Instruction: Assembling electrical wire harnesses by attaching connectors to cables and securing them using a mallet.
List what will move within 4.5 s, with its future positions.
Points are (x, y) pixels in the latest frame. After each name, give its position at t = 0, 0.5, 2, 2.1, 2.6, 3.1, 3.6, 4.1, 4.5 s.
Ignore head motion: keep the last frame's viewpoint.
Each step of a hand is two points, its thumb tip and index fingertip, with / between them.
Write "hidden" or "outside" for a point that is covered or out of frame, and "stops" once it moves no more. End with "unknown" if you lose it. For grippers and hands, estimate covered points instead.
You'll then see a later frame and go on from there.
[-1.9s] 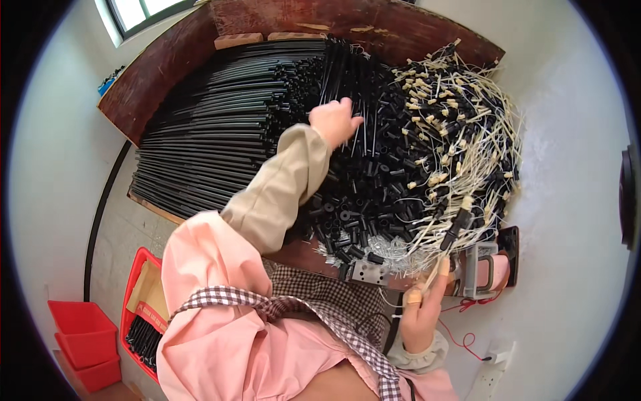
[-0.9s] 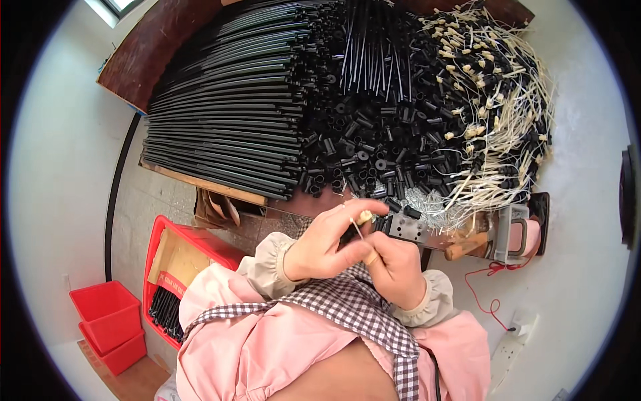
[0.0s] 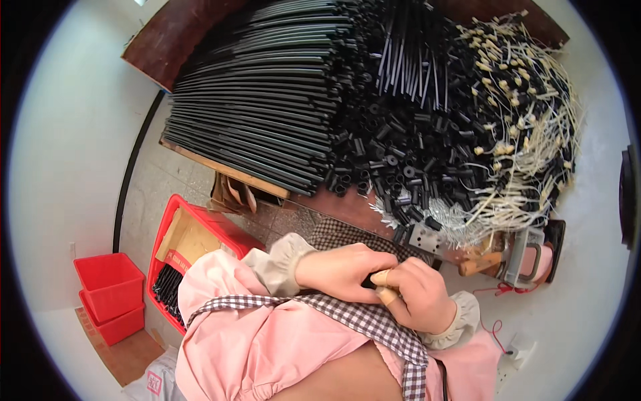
white rod insert with black sleeve and cord: (372, 280) (419, 250) (498, 285) (509, 288) (461, 257) (409, 255) (428, 272) (413, 229) (434, 247)
long black tube: hidden hidden (355, 233) (354, 233) (353, 251) (348, 261) (344, 278) (333, 257) (337, 256)
left hand: (375, 287)/(385, 269) (283, 113)/(290, 103) (354, 241)/(387, 214) (353, 240)/(385, 213) (377, 267)/(411, 238) (386, 266)/(409, 239) (373, 294)/(394, 265) (362, 260)/(354, 256) (369, 267)/(360, 257)
right hand: (384, 290)/(381, 282) (463, 263)/(467, 249) (564, 321)/(561, 307) (569, 321)/(567, 308) (495, 262)/(489, 250) (428, 251)/(425, 237) (418, 275)/(418, 259) (461, 166)/(468, 150) (439, 256)/(432, 227)

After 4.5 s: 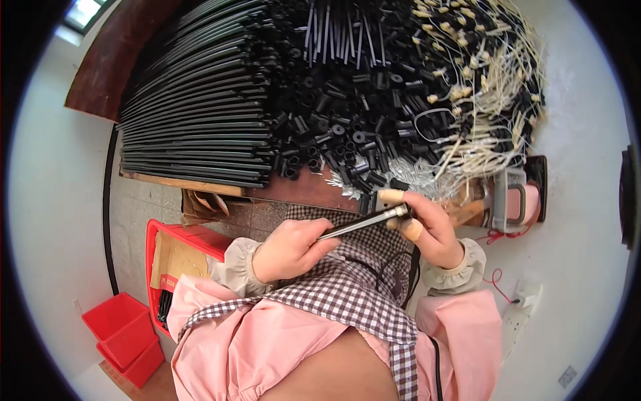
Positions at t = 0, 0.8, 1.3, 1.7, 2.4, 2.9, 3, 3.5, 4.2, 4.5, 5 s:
wooden-handled hammer: (469, 211) (469, 211) (469, 211) (469, 211) (466, 216) (443, 248) (477, 291) (486, 219) (476, 224) stops
long black tube: (301, 243) (306, 236) (307, 224) (306, 226) (310, 226) (305, 216) (306, 216) (318, 241) (360, 104) (339, 5) hidden
black plastic end cap: (408, 212) (397, 217) (399, 201) (402, 200) (398, 201) (396, 202) (400, 201) (415, 232) outside hidden hidden
white rod insert with black sleeve and cord: hidden hidden hidden hidden hidden hidden hidden hidden (453, 184) (454, 211) (361, 236)
left hand: (336, 246)/(325, 238) (349, 233)/(334, 231) (357, 217)/(346, 212) (361, 219)/(346, 217) (358, 220)/(347, 215) (354, 217)/(341, 211) (355, 216)/(343, 210) (363, 238)/(365, 230) (348, 135)/(357, 144) (346, 36)/(334, 26) (371, 257)/(365, 249)
right hand: (404, 220)/(390, 191) (419, 176)/(420, 167) (427, 190)/(426, 186) (420, 199)/(418, 194) (461, 230)/(471, 211) (441, 276)/(465, 245) (435, 273)/(456, 240) (476, 232)/(494, 216) (440, 186)/(434, 178) (427, 239)/(439, 209) (421, 189)/(391, 194)

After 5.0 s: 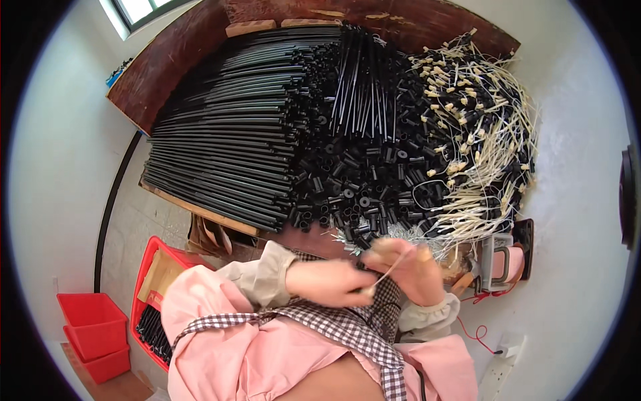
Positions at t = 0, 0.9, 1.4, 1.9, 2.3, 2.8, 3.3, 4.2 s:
white rod insert with black sleeve and cord: (358, 284) (342, 269) (336, 266) (339, 280) (341, 303) (334, 308) (421, 271) (427, 274)
long black tube: hidden hidden hidden hidden hidden hidden (272, 208) (318, 279)
left hand: (364, 302)/(359, 295) (354, 266)/(370, 249) (354, 276)/(369, 248) (358, 292)/(370, 268) (354, 325)/(356, 303) (253, 167)/(261, 157) (295, 227)/(320, 215) (348, 292)/(379, 261)
right hand: (413, 247)/(387, 250) (346, 281)/(358, 279) (408, 290)/(418, 292) (380, 273)/(388, 276) (363, 302)/(368, 296) (370, 319)/(371, 305) (492, 300)/(482, 281) (459, 267)/(454, 260)

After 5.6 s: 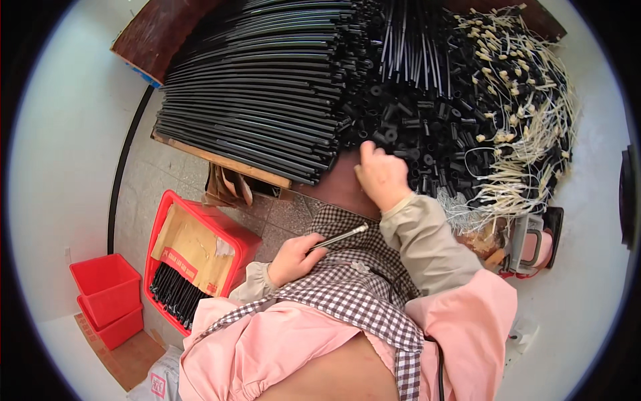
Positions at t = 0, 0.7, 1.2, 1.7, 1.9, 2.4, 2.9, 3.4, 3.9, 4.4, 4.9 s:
wooden-handled hammer: (497, 258) (497, 258) (497, 258) (497, 258) (497, 258) (497, 258) (493, 262) (476, 257) (497, 258) stops
white rod insert with black sleeve and cord: (361, 229) (436, 235) hidden hidden hidden hidden hidden hidden hidden hidden hidden
long black tube: (301, 253) (345, 236) (361, 258) (350, 232) (348, 230) (348, 235) (353, 230) (353, 218) (382, 253) (422, 133) hidden
black plastic end cap: hidden (451, 236) (433, 247) (435, 229) (434, 226) (434, 230) (434, 226) (437, 224) (465, 242) (495, 32) hidden
white rod insert with black sleeve and cord: hidden hidden hidden hidden hidden hidden hidden hidden hidden (520, 188) (439, 241)
left hand: (322, 250)/(320, 242) (374, 246)/(369, 235) (386, 269)/(374, 263) (390, 235)/(380, 228) (391, 235)/(383, 227) (396, 238)/(387, 232) (391, 236)/(382, 229) (395, 229)/(385, 221) (396, 263)/(412, 240) (410, 164)/(416, 170) (479, 146)/(478, 143)
right hand: (359, 165)/(372, 151) (446, 237)/(463, 211) (441, 239)/(439, 229) (453, 211)/(456, 205) (461, 219)/(460, 215) (442, 227)/(440, 220) (480, 271)/(488, 262) (466, 268)/(473, 254) (446, 247)/(438, 238) (524, 188)/(519, 182) (420, 247)/(424, 241)

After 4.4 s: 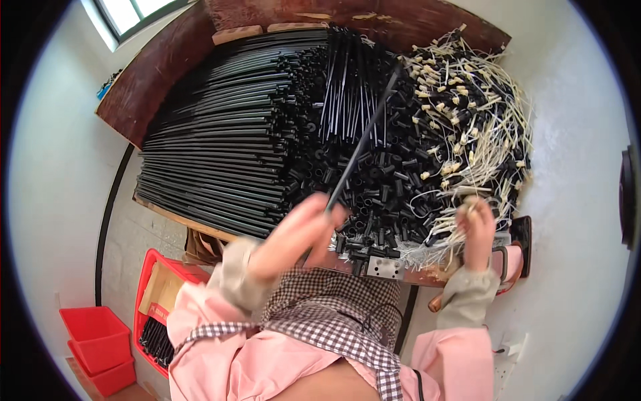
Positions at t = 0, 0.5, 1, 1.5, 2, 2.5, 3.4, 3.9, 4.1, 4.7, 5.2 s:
white rod insert with black sleeve and cord: (469, 209) (383, 280) (379, 268) (349, 264) (334, 287) (332, 309) (414, 262) (418, 261) (412, 279) (356, 293) (328, 263)
long black tube: hidden hidden hidden hidden hidden hidden hidden (235, 208) (263, 235) (295, 308) (267, 303)
left hand: (330, 219)/(340, 222) (410, 183)/(413, 179) (394, 268)/(411, 256) (361, 274)/(375, 249) (344, 280)/(356, 270) (349, 327)/(351, 311) (244, 189)/(250, 177) (263, 223)/(268, 208) (296, 255)/(319, 242) (338, 311)/(350, 282) (288, 300)/(285, 295)
right hand: (472, 207)/(467, 203) (365, 288)/(368, 281) (434, 243)/(415, 237) (385, 267)/(383, 264) (378, 280)/(385, 282) (360, 291)/(366, 282) (484, 279)/(475, 266) (488, 291)/(477, 270) (456, 293)/(462, 274) (355, 292)/(354, 285) (315, 208)/(325, 198)

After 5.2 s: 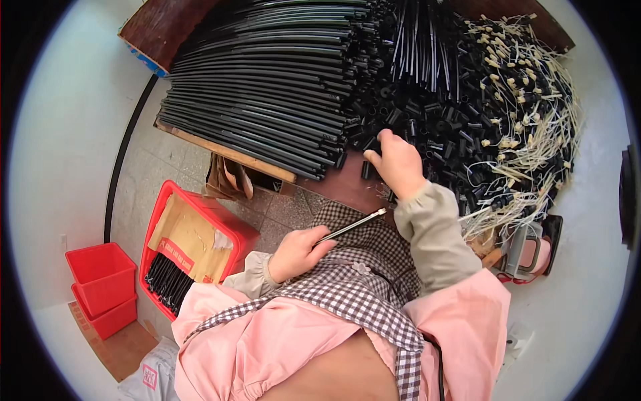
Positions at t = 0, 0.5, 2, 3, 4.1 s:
white rod insert with black sleeve and cord: (380, 213) (405, 224) hidden hidden hidden
long black tube: (306, 248) (316, 237) (350, 235) stops
black plastic end cap: (376, 146) (420, 225) (439, 227) stops
left hand: (330, 247)/(326, 241) (341, 244)/(332, 235) (397, 236)/(390, 229) (395, 235)/(387, 229) (400, 236)/(393, 229)
right hand: (375, 151)/(387, 143) (403, 234)/(410, 218) (453, 228)/(451, 222) (456, 230)/(460, 225) (455, 228)/(453, 221)

